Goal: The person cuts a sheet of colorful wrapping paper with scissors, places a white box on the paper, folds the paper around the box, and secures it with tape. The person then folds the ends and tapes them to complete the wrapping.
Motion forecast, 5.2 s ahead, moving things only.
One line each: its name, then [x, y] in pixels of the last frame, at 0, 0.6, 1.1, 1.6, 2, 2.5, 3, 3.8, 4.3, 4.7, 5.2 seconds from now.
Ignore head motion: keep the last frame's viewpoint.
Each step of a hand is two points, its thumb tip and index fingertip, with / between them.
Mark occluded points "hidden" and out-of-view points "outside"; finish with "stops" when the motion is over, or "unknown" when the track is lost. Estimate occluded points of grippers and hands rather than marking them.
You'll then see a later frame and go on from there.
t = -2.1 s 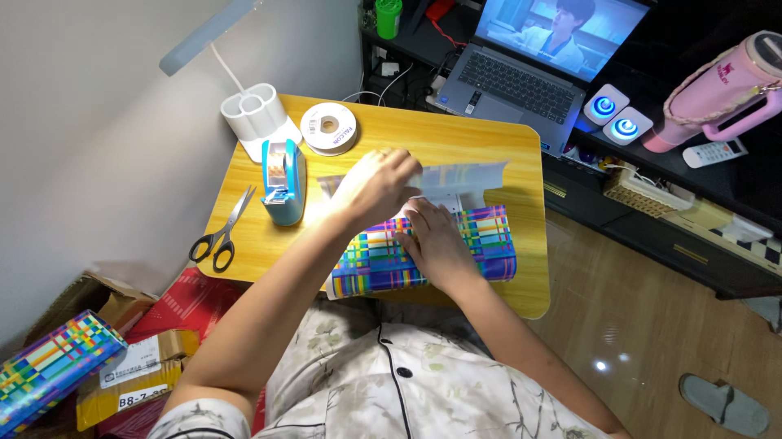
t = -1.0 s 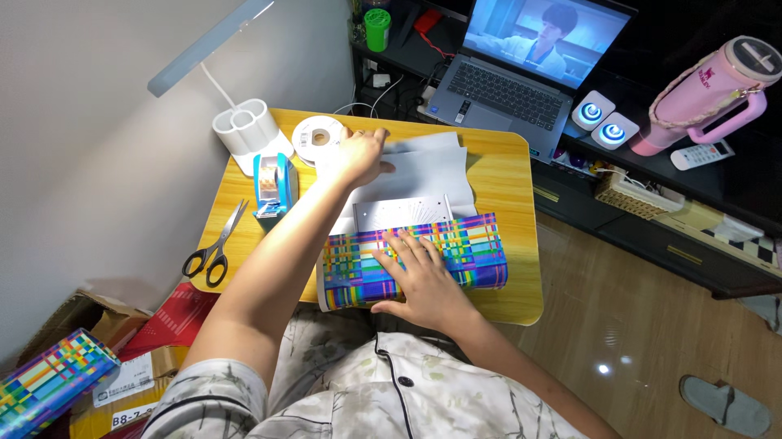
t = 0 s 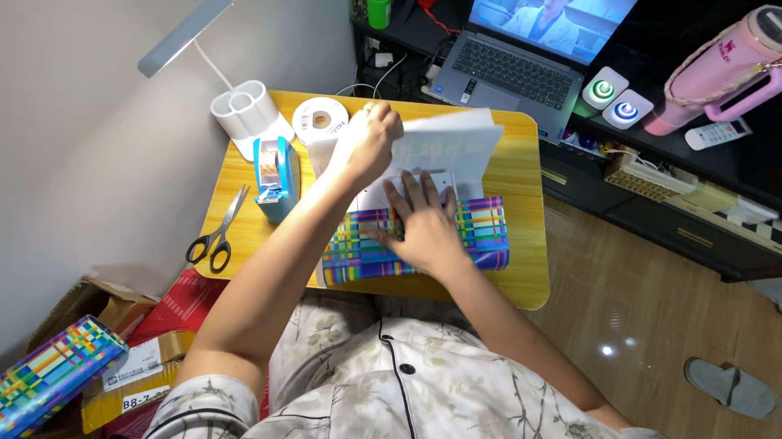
colorful plaid wrapping paper: [413, 217] [411, 231] [411, 234] [406, 226] [402, 208] [402, 207] [398, 211] [389, 211] [388, 212] [392, 215] [398, 220]
left hand: [383, 140]/[396, 136] [399, 221]/[397, 210] [389, 240]/[397, 217] [380, 231]/[370, 212] [358, 234]/[349, 206] [365, 249]/[361, 222] [378, 259]/[383, 276] [316, 250]/[329, 251] [390, 260]/[384, 233] [395, 236]/[385, 223] [427, 207]/[402, 171]
right hand: [369, 236]/[392, 183] [384, 284]/[406, 233] [398, 267]/[419, 215] [412, 281]/[420, 206] [409, 255]/[416, 187] [405, 260]/[419, 186] [395, 254]/[418, 192] [391, 255]/[408, 196] [403, 206]/[411, 188] [411, 183]/[413, 182] [401, 124]/[408, 122]

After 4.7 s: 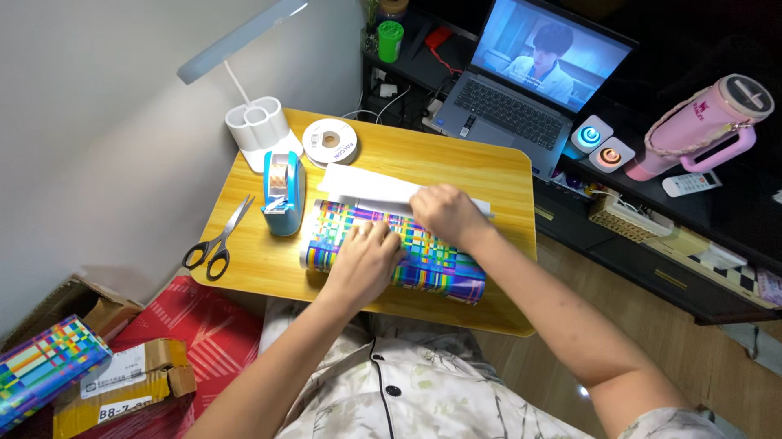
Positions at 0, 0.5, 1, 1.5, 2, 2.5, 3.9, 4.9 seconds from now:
colorful plaid wrapping paper: [401, 237] [404, 242] [406, 247] [406, 248] [399, 248] [388, 259] [387, 249] [390, 252]
white box: hidden [419, 213] [417, 213] [418, 214] [378, 210] hidden hidden hidden
left hand: [403, 258]/[394, 244] [434, 232]/[412, 196] [439, 232]/[412, 204] [436, 229]/[413, 205] [400, 233]/[401, 216] [373, 245]/[376, 228] [363, 241]/[360, 228] [375, 247]/[375, 239]
right hand: [420, 208]/[423, 207] [415, 152]/[421, 151] [420, 143]/[428, 143] [420, 145]/[428, 146] [408, 203]/[414, 202] [398, 244]/[401, 240] [387, 308]/[405, 237] [385, 305]/[405, 238]

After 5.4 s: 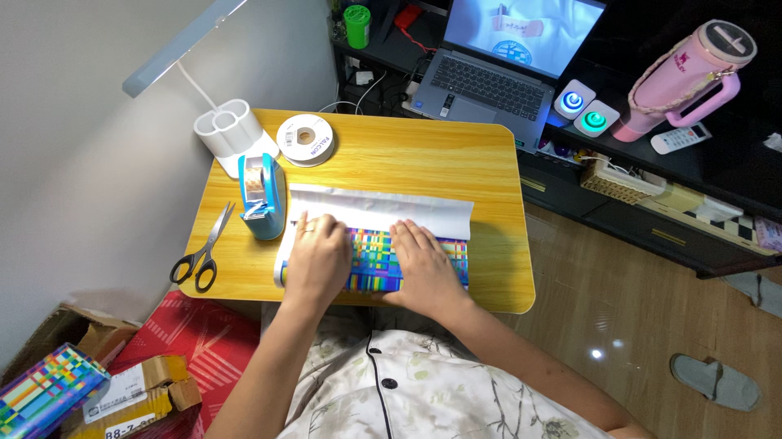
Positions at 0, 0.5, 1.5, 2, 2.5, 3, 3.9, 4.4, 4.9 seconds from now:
colorful plaid wrapping paper: [376, 244] [376, 232] [383, 230] stops
left hand: [349, 237]/[343, 231] [359, 235]/[358, 219] [294, 259]/[319, 251] [359, 231]/[350, 206] [347, 223]/[337, 211] [248, 198]/[251, 207] [262, 215]/[267, 211] [264, 218]/[267, 225] [257, 225]/[256, 226]
right hand: [383, 299]/[392, 229] [380, 287]/[393, 217] [382, 283]/[398, 213] [382, 284]/[399, 214] stops

